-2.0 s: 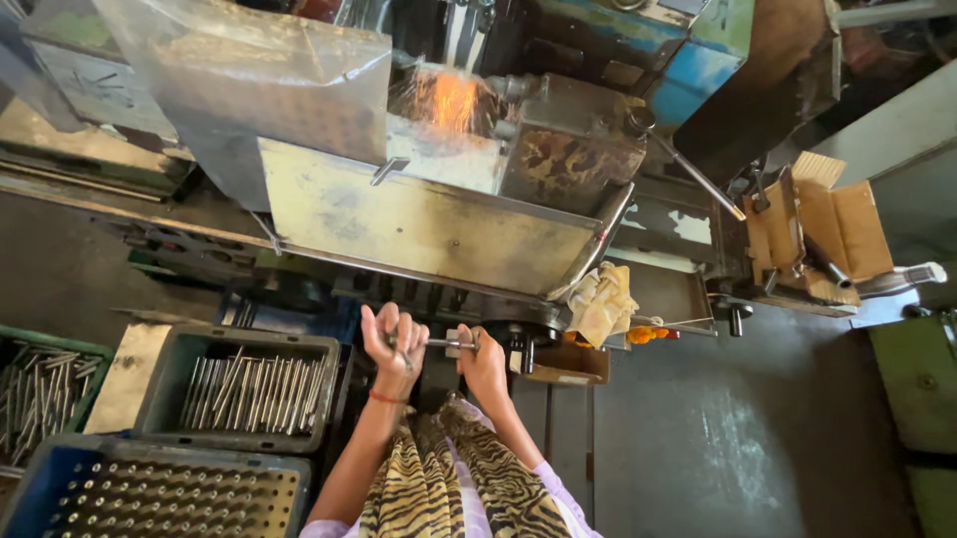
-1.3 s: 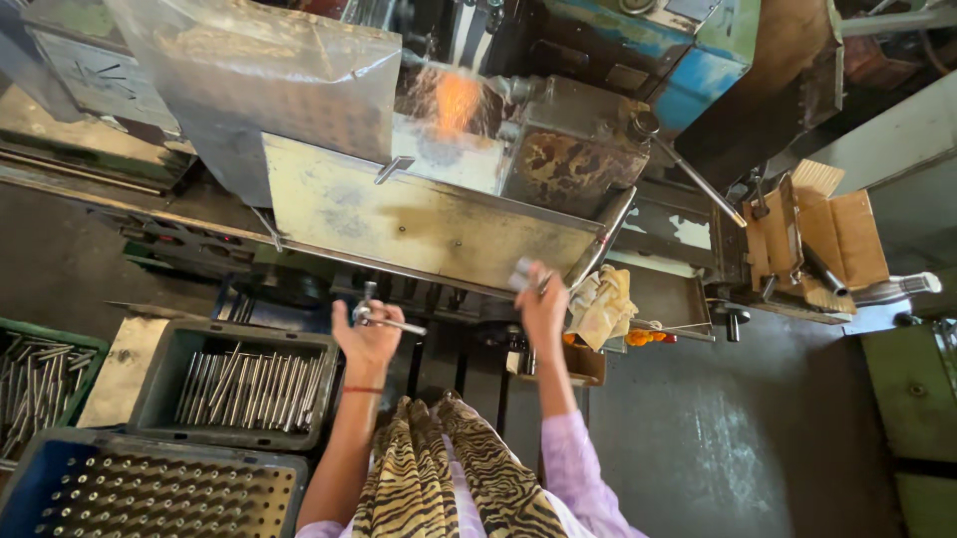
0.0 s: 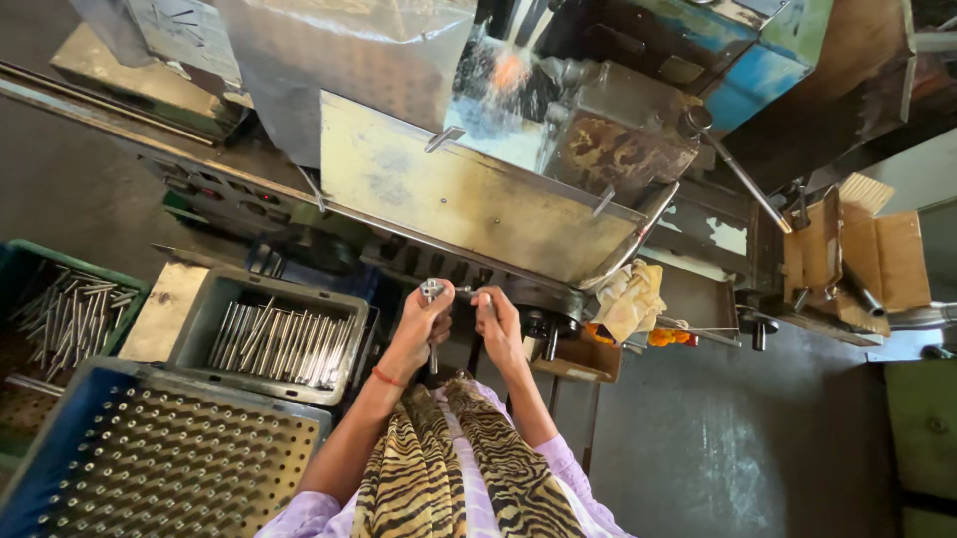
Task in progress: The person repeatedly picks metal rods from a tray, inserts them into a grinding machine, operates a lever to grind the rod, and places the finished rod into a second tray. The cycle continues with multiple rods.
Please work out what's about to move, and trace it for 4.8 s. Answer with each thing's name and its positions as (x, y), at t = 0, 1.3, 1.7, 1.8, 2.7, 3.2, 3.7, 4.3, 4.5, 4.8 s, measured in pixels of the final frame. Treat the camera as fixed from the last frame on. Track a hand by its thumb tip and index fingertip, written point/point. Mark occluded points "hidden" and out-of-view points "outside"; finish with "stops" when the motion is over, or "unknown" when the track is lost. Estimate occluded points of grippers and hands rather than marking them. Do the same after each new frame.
metal ring clamp with screw: (435, 290) (494, 255) (555, 115) (527, 92) (499, 62) (483, 65) (466, 56) (478, 38) (483, 30) (483, 30)
metal ring clamp with screw: hidden hidden (478, 43) (478, 43) (490, 45) (480, 52) (466, 50) outside (498, 71) (432, 188)
steel rod: (432, 332) (493, 255) (540, 163) (533, 140) (512, 88) (506, 83) (493, 70) (519, 45) stops
steel rod: hidden hidden (506, 55) (506, 55) (512, 71) (504, 74) (493, 63) (522, 35) (501, 100) (431, 192)
left hand: (449, 290)/(448, 294) (521, 253)/(494, 258) (570, 113)/(560, 113) (552, 82)/(536, 81) (520, 49)/(506, 44) (511, 57)/(488, 52) (499, 48)/(467, 42) (510, 13)/(507, 29) (505, 92)/(499, 114) (451, 193)/(435, 212)
right hand: (482, 298)/(474, 303) (538, 254)/(524, 263) (701, 185)/(693, 197) (748, 186)/(754, 202) (779, 219)/(770, 242) (783, 219)/(771, 242) (770, 228)/(763, 250) (640, 350)/(644, 351) (636, 348)/(627, 345) (671, 291)/(670, 293)

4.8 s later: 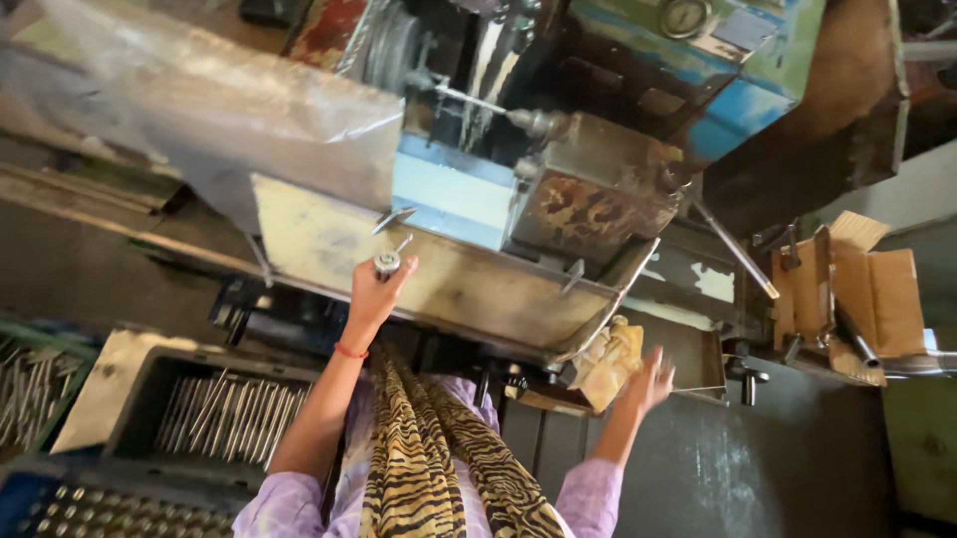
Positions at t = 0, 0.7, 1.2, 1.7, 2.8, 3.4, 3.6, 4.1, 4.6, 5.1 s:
small metal gauge: (573, 276) (375, 374) (370, 423) (382, 427) (569, 247) (544, 267) stops
metal ring clamp with screw: (387, 262) (326, 364) (317, 385) (309, 407) (316, 383) (327, 394) (320, 411) (285, 437) (364, 366) (459, 437)
steel rod: (386, 266) (353, 370) (370, 380) (350, 397) (314, 385) (326, 395) (319, 413) (281, 442) (274, 429) hidden
left hand: (412, 258)/(396, 278) (321, 332)/(327, 313) (310, 345)/(308, 351) (300, 362)/(298, 378) (343, 367)/(329, 368) (363, 358)/(353, 387) (356, 373)/(350, 401) (319, 388)/(316, 417) (289, 405)/(290, 400) (226, 513)/(230, 516)
right hand: (654, 347)/(653, 348) (386, 356)/(389, 353) (382, 393)/(389, 396) (391, 409)/(396, 405) (557, 234)/(572, 233) (397, 373)/(390, 385) (389, 384)/(383, 394) (341, 408)/(341, 397) (419, 359)/(417, 353) (491, 442)/(493, 435)

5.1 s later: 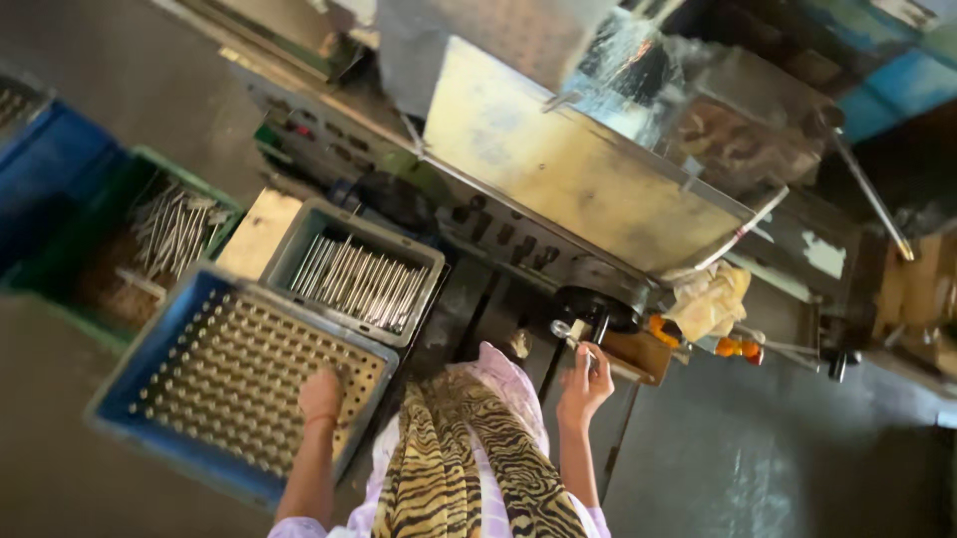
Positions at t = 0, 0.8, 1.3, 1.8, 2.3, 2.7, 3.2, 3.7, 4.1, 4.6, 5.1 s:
long steel lever handle: (875, 197) (875, 197) (875, 197) (875, 197) (875, 197) (875, 197) (875, 197) (875, 197) (875, 197) (859, 188) (834, 210)
metal ring clamp with screw: (561, 329) (606, 325) (639, 336) (590, 337) (529, 298) (586, 279) (530, 270) (542, 263) (600, 225) (628, 62) (603, 45)
steel rod: hidden hidden hidden (635, 21) (635, 21) (635, 21) (635, 21) (635, 21) (635, 21) (635, 21) (614, 41)
steel rod: hidden (457, 343) (633, 339) (584, 340) (527, 303) (561, 322) (501, 318) (536, 266) (595, 228) (629, 106) (599, 85)
left hand: (334, 361)/(335, 367) (470, 309)/(473, 285) (661, 348)/(657, 335) (608, 339)/(601, 327) (551, 296)/(544, 290) (607, 285)/(602, 288) (545, 272)/(539, 276) (574, 271)/(563, 266) (633, 233)/(623, 228) (659, 59)/(647, 55) (614, 24)/(601, 27)
right hand: (582, 347)/(583, 343) (635, 348)/(633, 340) (681, 363)/(674, 363) (687, 335)/(680, 340) (698, 333)/(696, 329) (654, 337)/(645, 339) (572, 292)/(571, 289) (576, 285)/(582, 276) (635, 250)/(632, 241) (864, 190)/(869, 207) (871, 239)/(856, 271)

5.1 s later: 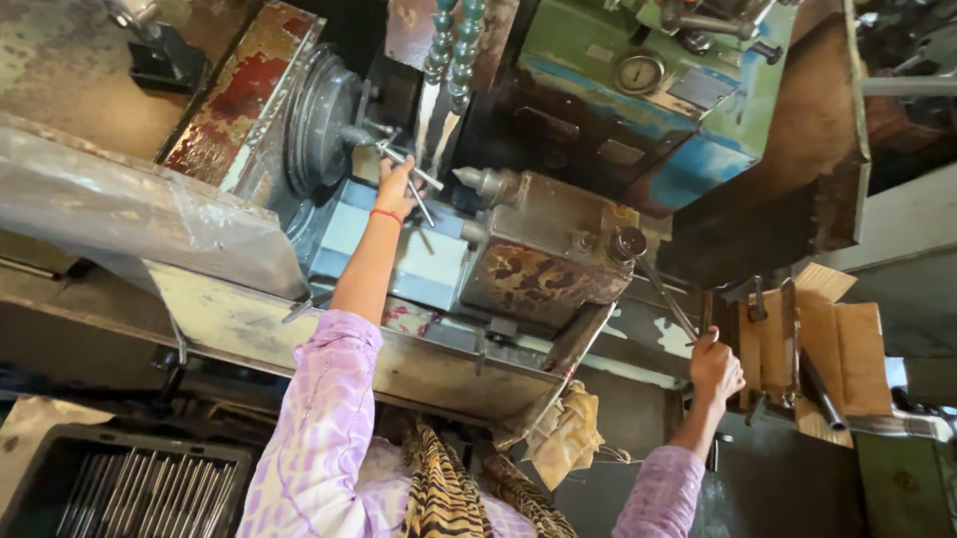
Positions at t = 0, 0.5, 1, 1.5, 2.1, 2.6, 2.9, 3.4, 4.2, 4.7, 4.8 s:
long steel lever handle: (671, 303) (672, 299) (674, 308) (684, 320) stops
metal ring clamp with screw: (384, 145) (365, 154) (363, 151) (367, 117) (268, 386) (136, 510) outside outside outside outside outside
metal ring clamp with screw: (409, 166) (382, 149) (382, 145) (380, 146) (377, 147) hidden hidden hidden hidden hidden hidden
steel rod: (413, 167) (397, 165) (396, 161) (399, 163) (232, 409) (149, 498) outside outside outside outside outside
steel rod: (419, 202) (416, 162) (416, 158) (428, 158) (428, 158) hidden hidden hidden hidden hidden hidden
left hand: (415, 144)/(405, 144) (405, 139)/(384, 135) (406, 134)/(382, 131) (395, 124)/(390, 140) (301, 368)/(274, 376) (195, 443)/(196, 477) (141, 481)/(144, 520) (107, 499)/outside (118, 500)/outside (97, 514)/outside (96, 519)/outside
right hand: (714, 321)/(710, 349) (722, 318)/(718, 346) (707, 335)/(713, 351) (618, 446)/(614, 451) (523, 426)/(510, 430) (238, 444)/(241, 459) (195, 471)/(195, 489) (156, 487)/(158, 506) (156, 490)/(162, 506) (134, 508)/(139, 528) (142, 502)/(148, 522)

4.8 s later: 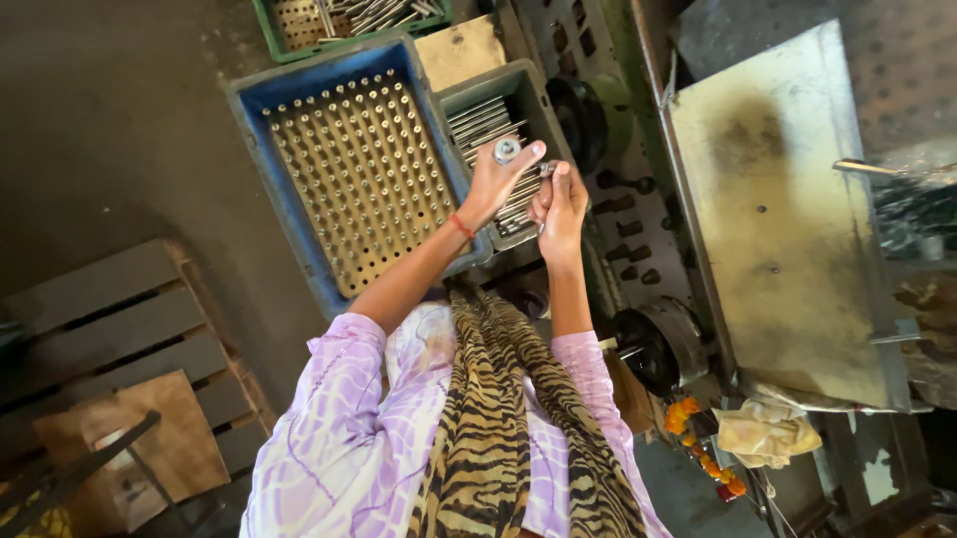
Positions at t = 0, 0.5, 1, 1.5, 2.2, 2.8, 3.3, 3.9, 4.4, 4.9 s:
metal ring clamp with screw: (508, 151) (526, 159) (687, 205) (654, 297) (602, 255) (631, 267) (592, 300) (627, 278) (638, 299) (651, 292)
steel rod: (507, 152) (524, 160) (527, 179) hidden hidden hidden hidden hidden hidden hidden
steel rod: hidden hidden hidden hidden (489, 217) (595, 281) (594, 303) (624, 281) (634, 302) (602, 306)
left hand: (541, 145)/(514, 167) (561, 144)/(531, 169) (534, 180)/(534, 174) (406, 263)/(406, 264) (504, 205)/(516, 203) (618, 280)/(642, 258) (592, 314)/(616, 297) (643, 306)/(643, 291) (652, 327)/(654, 313) (659, 315)/(658, 305)
right hand: (567, 165)/(549, 179) (565, 175)/(562, 170) (702, 245)/(700, 244) (666, 327)/(667, 324) (617, 286)/(618, 278) (645, 309)/(644, 297) (620, 305)/(599, 313) (636, 317)/(641, 318) (644, 345)/(641, 338) (637, 360)/(631, 360)

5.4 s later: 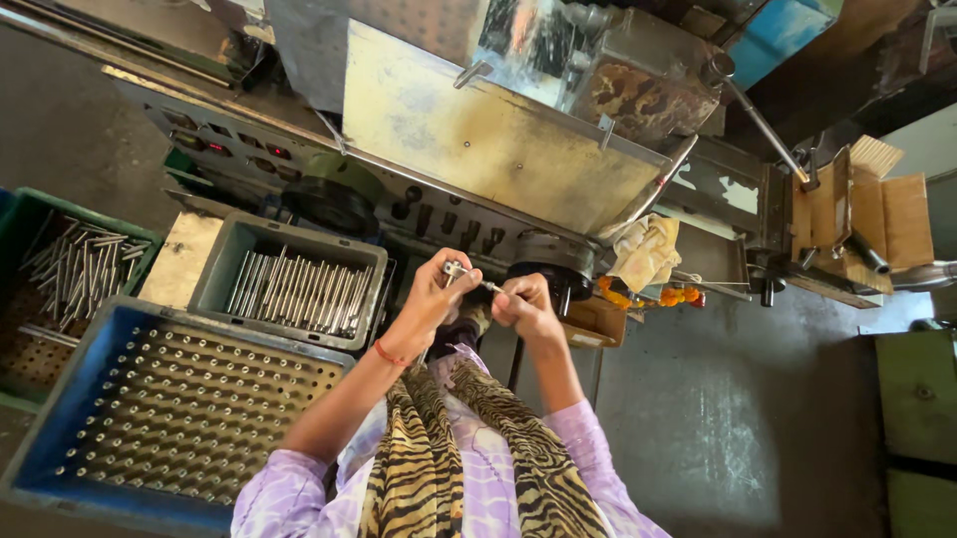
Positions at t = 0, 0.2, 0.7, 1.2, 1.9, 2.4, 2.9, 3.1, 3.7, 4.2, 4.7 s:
long steel lever handle: (767, 130) (767, 130) (767, 130) (750, 143) (744, 148) (748, 139) (748, 132) (748, 138) (771, 131) stops
small metal gauge: (606, 131) (606, 131) (606, 131) (606, 131) (606, 131) (606, 131) (606, 131) (606, 131) (606, 131) (606, 131) (576, 125)
metal ring clamp with screw: (453, 271) (451, 266) (479, 174) (515, 29) (505, 29) outside (482, 4) (483, 6) outside outside outside
metal ring clamp with screw: hidden hidden hidden hidden (486, 7) outside (473, 9) (475, 7) outside (415, 147) (368, 205)
steel rod: hidden hidden hidden hidden (510, 32) (529, 22) (503, 25) (505, 21) outside (424, 179) (385, 230)
steel rod: (450, 276) (448, 270) (452, 218) (529, 69) (518, 60) (538, 24) (511, 23) (514, 19) outside stops
left hand: (478, 274)/(468, 273) (473, 268)/(466, 267) (503, 174)/(498, 176) (541, 10)/(531, 14) (518, 9)/(505, 6) outside outside outside outside (442, 147)/(434, 166) (361, 189)/(373, 188)
right hand: (504, 299)/(508, 310) (501, 300)/(503, 309) (567, 202)/(583, 212) (788, 156)/(795, 171) (784, 182)/(776, 201) (793, 175)/(781, 199) (792, 177)/(780, 200) (782, 183)/(775, 204) (657, 310)/(660, 317) (686, 246)/(683, 248) (564, 136)/(566, 149)

